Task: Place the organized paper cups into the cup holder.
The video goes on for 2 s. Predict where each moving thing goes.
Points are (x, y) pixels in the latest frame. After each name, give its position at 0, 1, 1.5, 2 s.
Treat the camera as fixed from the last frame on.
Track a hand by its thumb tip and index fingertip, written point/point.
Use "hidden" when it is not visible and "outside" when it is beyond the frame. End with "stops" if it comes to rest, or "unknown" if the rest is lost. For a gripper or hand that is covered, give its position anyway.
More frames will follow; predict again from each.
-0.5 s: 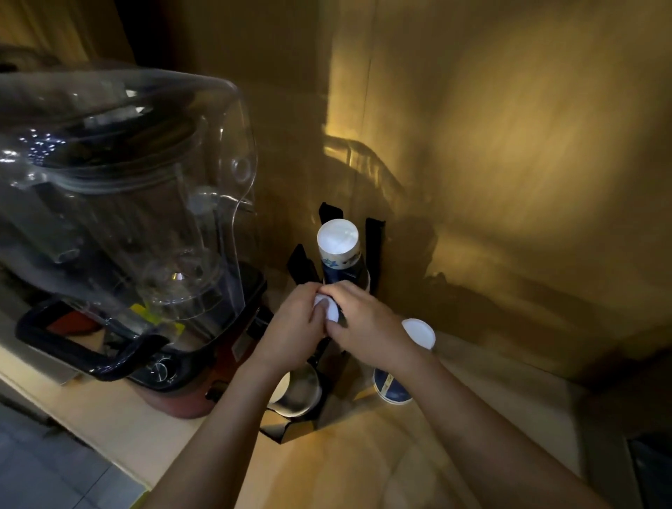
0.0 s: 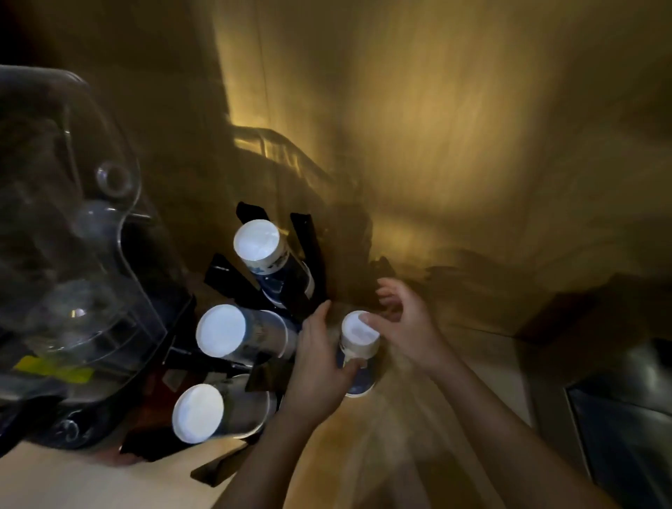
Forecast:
stack of blue and white paper cups: (358, 354) (360, 336) (315, 265) (238, 176)
left hand: (366, 354)/(331, 296) (381, 361)/(361, 309) (345, 312)/(306, 238) (261, 226)/(219, 162)
right hand: (357, 316)/(374, 278) (346, 357)/(364, 303) (296, 304)/(325, 209) (213, 216)/(246, 137)

